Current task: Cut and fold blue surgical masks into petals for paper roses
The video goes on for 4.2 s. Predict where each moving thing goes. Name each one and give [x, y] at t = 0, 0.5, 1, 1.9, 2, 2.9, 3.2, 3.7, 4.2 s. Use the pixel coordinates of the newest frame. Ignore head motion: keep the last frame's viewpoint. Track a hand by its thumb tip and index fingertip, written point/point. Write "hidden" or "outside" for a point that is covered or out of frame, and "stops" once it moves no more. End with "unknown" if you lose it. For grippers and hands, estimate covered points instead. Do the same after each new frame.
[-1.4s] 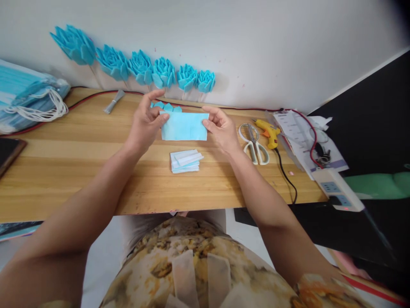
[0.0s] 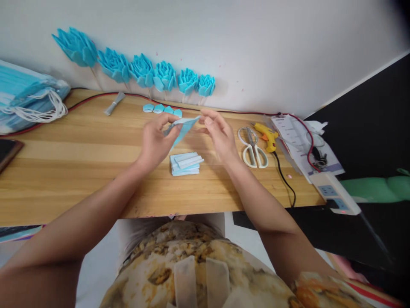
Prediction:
blue and white mask sheet: [184, 127] [189, 135] [198, 127] [199, 127] [198, 127] [198, 127] [196, 128] [197, 127] [187, 144]
left hand: [182, 125]/[182, 127] [191, 136]/[191, 138] [182, 127]/[179, 128] [181, 121]/[176, 123] [181, 121]/[177, 123] [183, 122]/[176, 124] [182, 121]/[175, 125] [180, 119]/[173, 123] [201, 134]/[200, 129]
right hand: [204, 120]/[199, 112] [191, 132]/[191, 130] [216, 114]/[215, 118] [225, 109]/[222, 124] [224, 110]/[221, 124] [225, 111]/[220, 119] [220, 113]/[215, 121] [223, 110]/[217, 119] [194, 119]/[192, 119]

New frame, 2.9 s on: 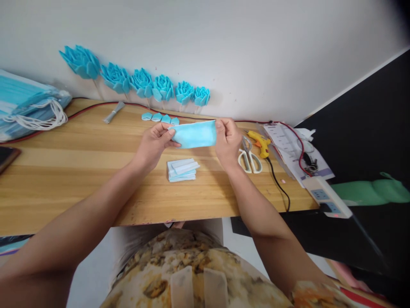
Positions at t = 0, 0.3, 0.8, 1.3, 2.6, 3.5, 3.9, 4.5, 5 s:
blue and white mask sheet: [194, 134] [192, 135] [194, 135] [184, 151] [176, 121] [172, 112] [172, 112] [172, 114] [178, 123]
left hand: [180, 129]/[173, 132] [179, 129]/[173, 132] [177, 127]/[171, 131] [197, 141]/[196, 136] [175, 99]/[172, 112] [185, 106]/[177, 105] [181, 104]/[173, 107] [177, 100]/[170, 110] [182, 110]/[175, 121]
right hand: [219, 120]/[214, 127] [214, 122]/[210, 129] [217, 119]/[212, 127] [190, 127]/[188, 127] [185, 117]/[181, 112] [193, 93]/[188, 104] [175, 132]/[178, 135] [173, 137]/[180, 142] [185, 117]/[191, 132]

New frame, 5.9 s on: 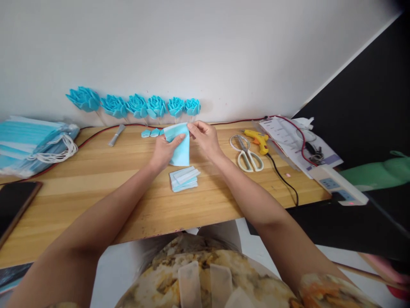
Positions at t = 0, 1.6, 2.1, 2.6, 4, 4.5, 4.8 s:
blue and white mask sheet: [179, 144] [158, 130] [157, 131] [165, 135] [160, 135] [139, 125] [138, 126]
white-handled scissors: [247, 153] [247, 153] [247, 153] [247, 153] [246, 147] [193, 139] [186, 151]
left hand: [187, 134]/[182, 135] [163, 119]/[159, 127] [161, 119]/[157, 126] [170, 124]/[168, 130] [166, 124]/[160, 127] [140, 111]/[139, 116] [138, 112]/[140, 118]
right hand: [186, 125]/[189, 133] [178, 135]/[183, 147] [177, 135]/[181, 149] [175, 142]/[184, 151] [242, 148]/[247, 141] [206, 129]/[183, 138] [192, 138]/[175, 153]

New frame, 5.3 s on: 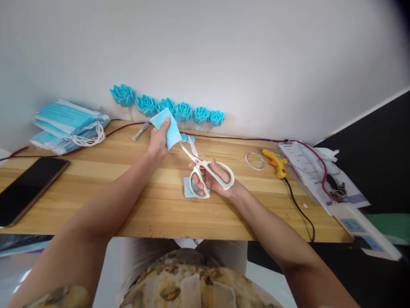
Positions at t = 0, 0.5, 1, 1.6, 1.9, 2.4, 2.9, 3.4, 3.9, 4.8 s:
blue and white mask sheet: [167, 128] [171, 129] [177, 130] [179, 130] [179, 131] [179, 130] [177, 128] [176, 128] [182, 132] [184, 134]
white-handled scissors: [202, 167] [202, 165] [201, 161] [203, 157] stops
left hand: [170, 116]/[168, 122] [174, 117]/[172, 122] [180, 118]/[178, 124] [183, 117]/[180, 124] [183, 118]/[179, 125] [181, 117]/[179, 125] [181, 116]/[178, 122] [180, 115]/[177, 123] [187, 120]/[184, 127] [188, 121]/[185, 130]
right hand: [211, 159]/[188, 168] [209, 156]/[189, 164] [208, 150]/[191, 160] [211, 144]/[193, 155] [211, 148]/[195, 158] [209, 151]/[194, 159] [210, 152]/[194, 159] [209, 152]/[198, 162] [211, 147]/[198, 166] [211, 146]/[197, 150]

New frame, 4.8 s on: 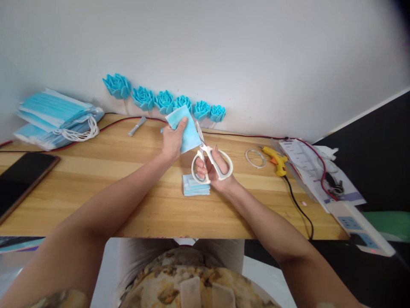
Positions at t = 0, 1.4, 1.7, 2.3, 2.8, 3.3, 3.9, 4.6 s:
left hand: [188, 115]/[185, 124] [185, 113]/[183, 120] [191, 118]/[188, 123] [194, 119]/[190, 127] stops
right hand: [213, 143]/[198, 146] [213, 142]/[201, 159] [214, 142]/[202, 157] [215, 141]/[201, 158] [215, 141]/[199, 148] [216, 142]/[197, 143] [211, 146]/[198, 138] [213, 142]/[205, 162]

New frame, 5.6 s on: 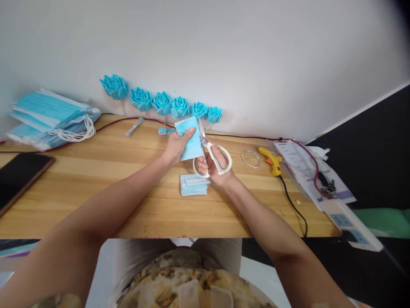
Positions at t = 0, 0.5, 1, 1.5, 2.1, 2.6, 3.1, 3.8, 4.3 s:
blue and white mask sheet: [189, 138] [188, 137] [189, 139] [191, 141] [191, 141] [191, 142] [192, 143] [189, 143] [180, 137]
right hand: [212, 140]/[198, 144] [211, 143]/[198, 141] [212, 142]/[199, 153] [213, 141]/[203, 156] [215, 140]/[202, 147] [212, 141]/[201, 143] [216, 139]/[205, 154] [215, 141]/[205, 140] unknown

